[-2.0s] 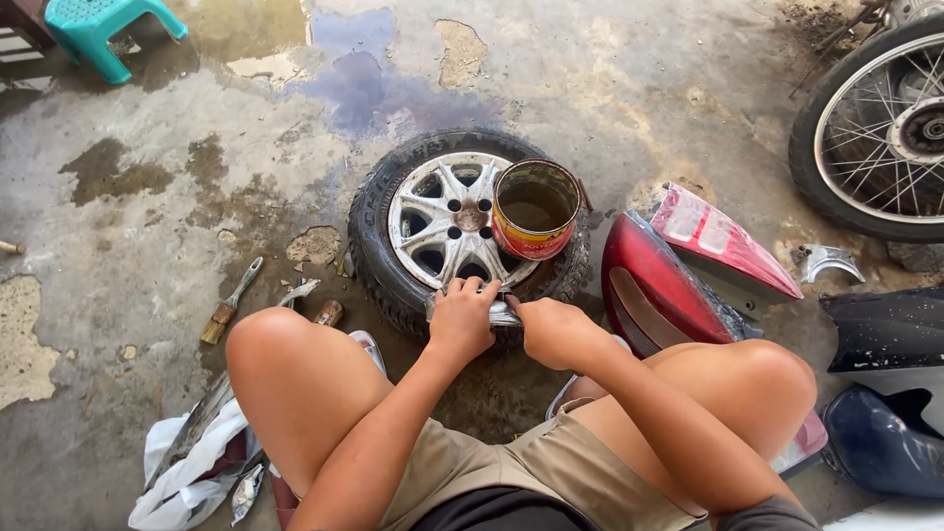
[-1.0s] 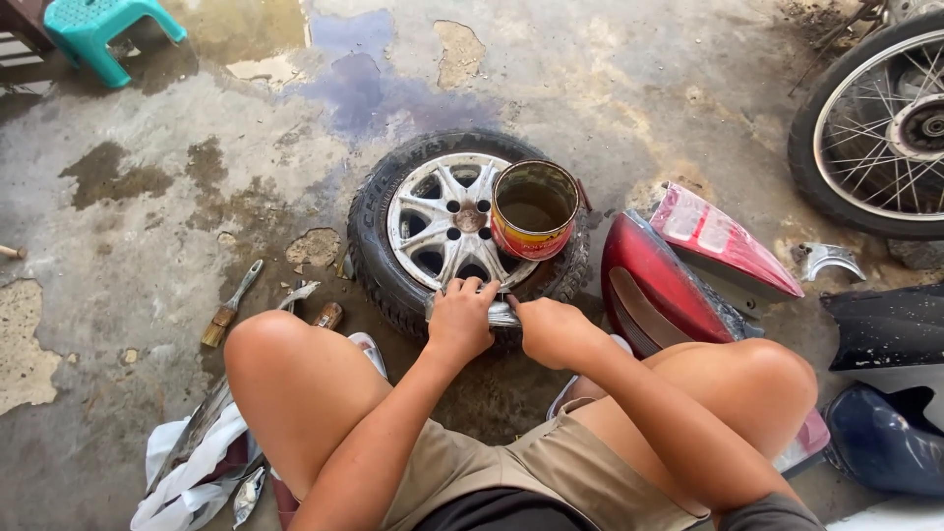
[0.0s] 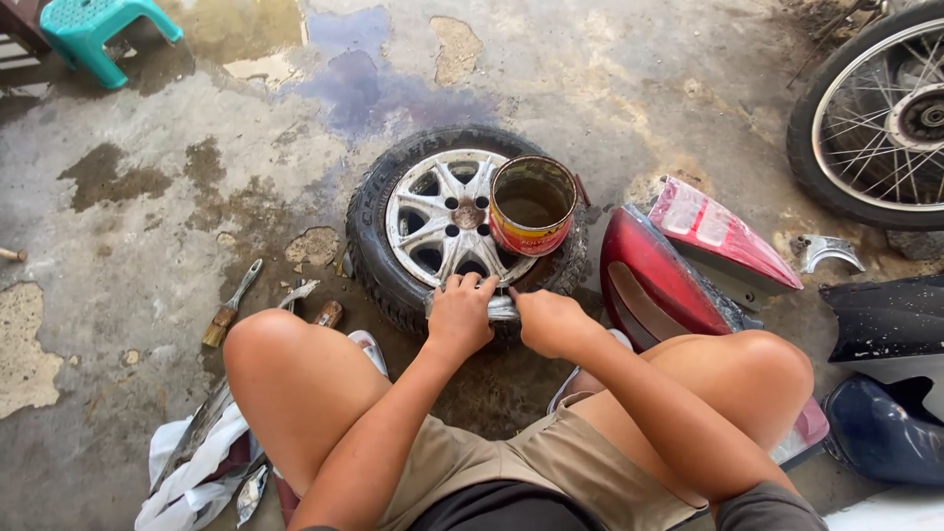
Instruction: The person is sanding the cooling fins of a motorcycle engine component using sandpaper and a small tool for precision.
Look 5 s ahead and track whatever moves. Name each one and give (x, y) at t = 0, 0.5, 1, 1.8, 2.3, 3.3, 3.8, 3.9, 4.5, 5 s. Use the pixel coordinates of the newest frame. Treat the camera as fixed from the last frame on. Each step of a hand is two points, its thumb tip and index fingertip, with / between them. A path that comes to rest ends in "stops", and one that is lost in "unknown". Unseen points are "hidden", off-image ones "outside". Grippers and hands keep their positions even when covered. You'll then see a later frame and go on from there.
right hand: (529, 317)/(530, 318) (530, 312)/(525, 307) (530, 318)/(526, 315) (531, 320)/(535, 323) (532, 324)/(536, 327) (529, 326)/(532, 331) (528, 325)/(525, 322) (530, 321)/(521, 310) (525, 317)/(520, 322) (529, 340)/(524, 327)

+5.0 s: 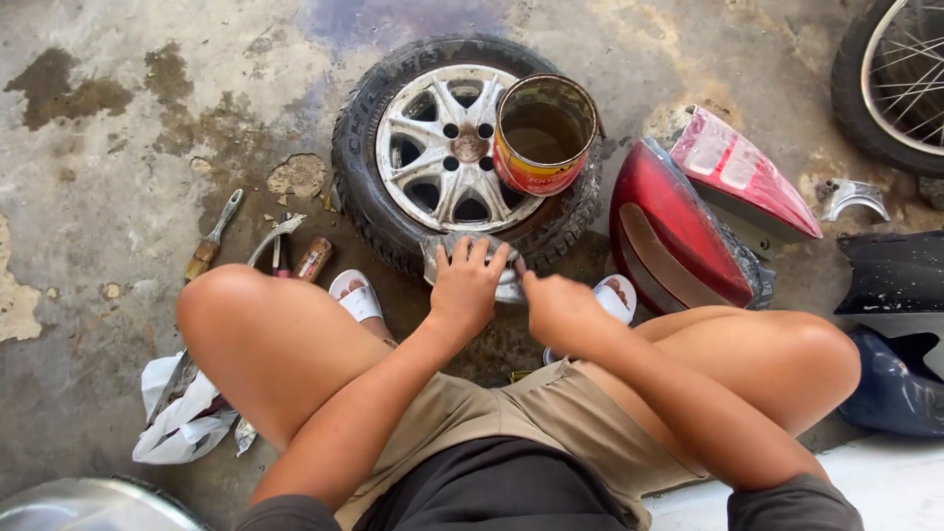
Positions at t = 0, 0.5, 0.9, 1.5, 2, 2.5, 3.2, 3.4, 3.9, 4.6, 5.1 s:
silver finned engine component: (475, 265) (476, 267) (473, 268) (478, 274) (477, 273) (480, 275) (484, 280) (483, 281) (478, 284) (477, 281) (480, 277)
thin reddish-brown sanding tool: (524, 273) (522, 280) (523, 275) (524, 285) (524, 283) (587, 261) (550, 298) (543, 298) (540, 297) (533, 294) (531, 281)
left hand: (483, 287)/(503, 245) (475, 285)/(501, 248) (480, 280)/(497, 247) (481, 290)/(502, 252) (483, 299)/(500, 251) (488, 313)/(502, 256) (486, 328)/(508, 267) (485, 332)/(508, 271) (483, 336)/(507, 270) (481, 325)/(502, 264) (496, 314)/(500, 251)
right hand: (539, 302)/(534, 285) (539, 305)/(526, 283) (539, 300)/(530, 280) (549, 316)/(535, 295) (546, 315)/(533, 290) (614, 279)/(596, 265) (571, 315)/(565, 312) (559, 315)/(556, 316) (556, 315)/(544, 309) (559, 319)/(543, 305) (559, 310)/(537, 284)

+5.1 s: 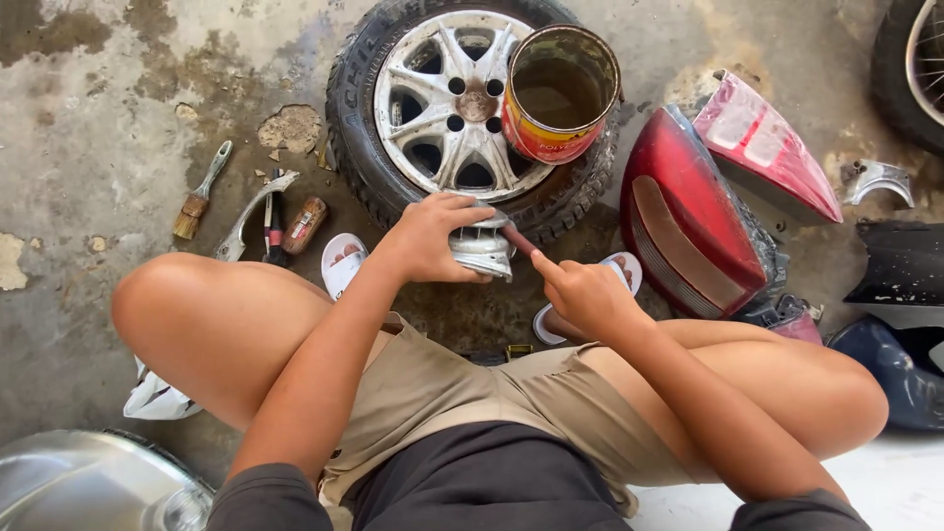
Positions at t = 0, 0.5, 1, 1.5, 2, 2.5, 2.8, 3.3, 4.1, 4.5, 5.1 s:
thin reddish-brown sanding tool: (527, 248) (547, 257) (545, 250) (523, 242) (526, 240) (527, 249) (526, 243) (527, 249) (523, 240) (524, 239) (528, 254)
right hand: (555, 280)/(533, 251) (553, 256)/(543, 248) (555, 251)/(545, 244) (553, 267)/(528, 240) (543, 262)/(528, 240) (545, 264)/(525, 243) (553, 263)/(528, 239) (538, 259)/(521, 242) (537, 255)/(522, 235) (544, 256)/(523, 235) (532, 268)/(516, 247)

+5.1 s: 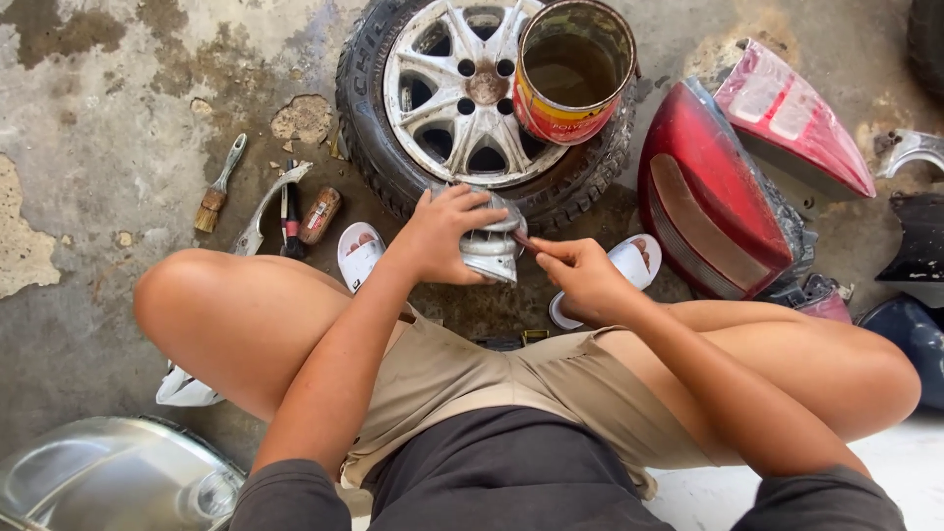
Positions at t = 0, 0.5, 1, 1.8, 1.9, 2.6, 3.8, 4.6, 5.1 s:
thin reddish-brown sanding tool: (537, 248) (554, 268) (543, 259) (533, 241) (531, 233) (534, 236) (525, 222) (529, 227) (530, 229)
left hand: (492, 283)/(508, 213) (490, 289)/(504, 217) (492, 300)/(502, 222) (477, 277)/(508, 219) (487, 273)/(508, 212) (502, 272)/(510, 219) (509, 260)/(507, 200) stops
right hand: (542, 263)/(525, 241) (576, 285)/(560, 268) (564, 276)/(547, 251) (547, 257)/(531, 241) (548, 249)/(531, 234) (559, 261)/(544, 241) (549, 237)/(531, 220) (552, 244)/(536, 231) (547, 247)/(534, 233)

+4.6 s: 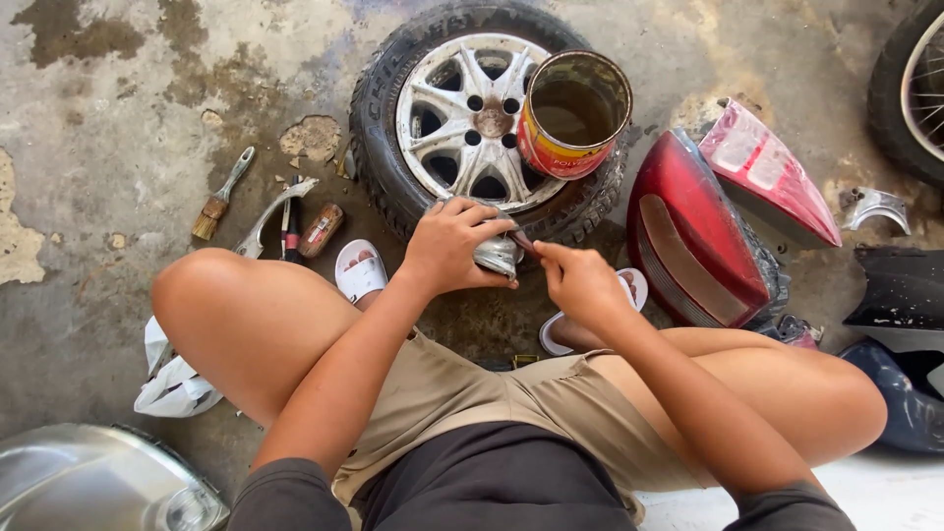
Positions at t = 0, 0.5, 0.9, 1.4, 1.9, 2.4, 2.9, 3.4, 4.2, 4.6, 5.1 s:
thin reddish-brown sanding tool: (528, 246) (529, 248) (528, 251) (526, 250) (526, 252) (526, 254) (526, 256) (527, 257) (525, 252) (521, 255) (558, 274)
left hand: (509, 281)/(514, 222) (507, 284)/(512, 224) (505, 282)/(511, 224) (501, 284)/(508, 222) (499, 286)/(506, 224) (497, 290)/(503, 227) (498, 295)/(505, 232) (497, 294)/(507, 230) (502, 285)/(505, 221) (502, 287)/(502, 226) (494, 308)/(499, 251)
right hand: (549, 264)/(534, 251) (545, 266)/(532, 252) (547, 270)/(535, 256) (548, 269)/(536, 262) (548, 270)/(534, 259) (550, 273)/(536, 266) (548, 270)/(537, 267) (551, 270)/(538, 261) (543, 267)/(533, 263) (542, 279)/(525, 260) (586, 291)/(571, 279)

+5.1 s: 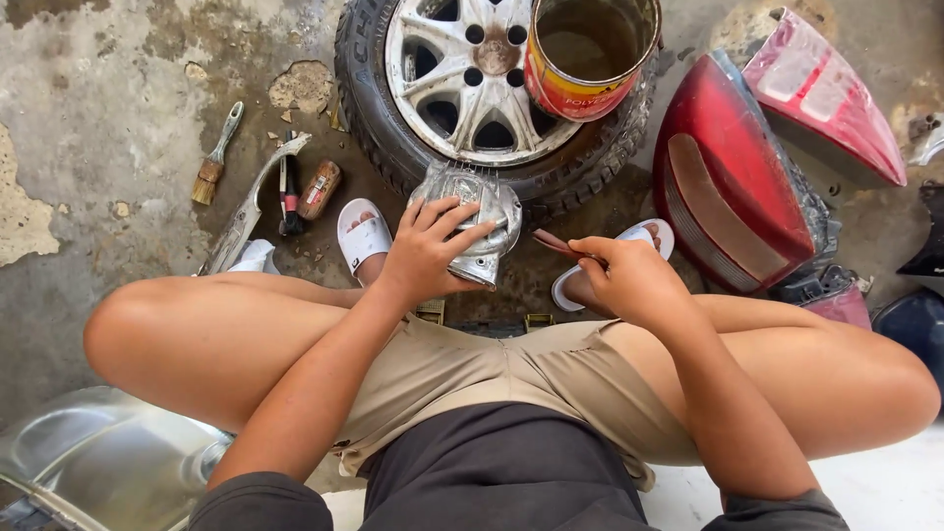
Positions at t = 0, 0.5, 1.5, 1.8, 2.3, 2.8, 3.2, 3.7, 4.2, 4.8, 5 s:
thin reddish-brown sanding tool: (561, 246) (545, 250) (522, 229) (515, 230) (530, 225) (517, 229) (528, 225) (517, 229) (521, 224) (514, 235) (512, 230)
left hand: (493, 283)/(495, 222) (485, 277)/(492, 224) (508, 253)/(494, 187) stops
right hand: (590, 264)/(575, 251) (572, 272)/(559, 254) (541, 258)/(529, 235) (535, 257)/(523, 237) (548, 251)/(537, 232) (540, 257)/(525, 239) (549, 250)/(534, 232) (540, 255)/(525, 239) (545, 251)/(529, 236) (544, 254)/(526, 241) (541, 257)/(524, 245)

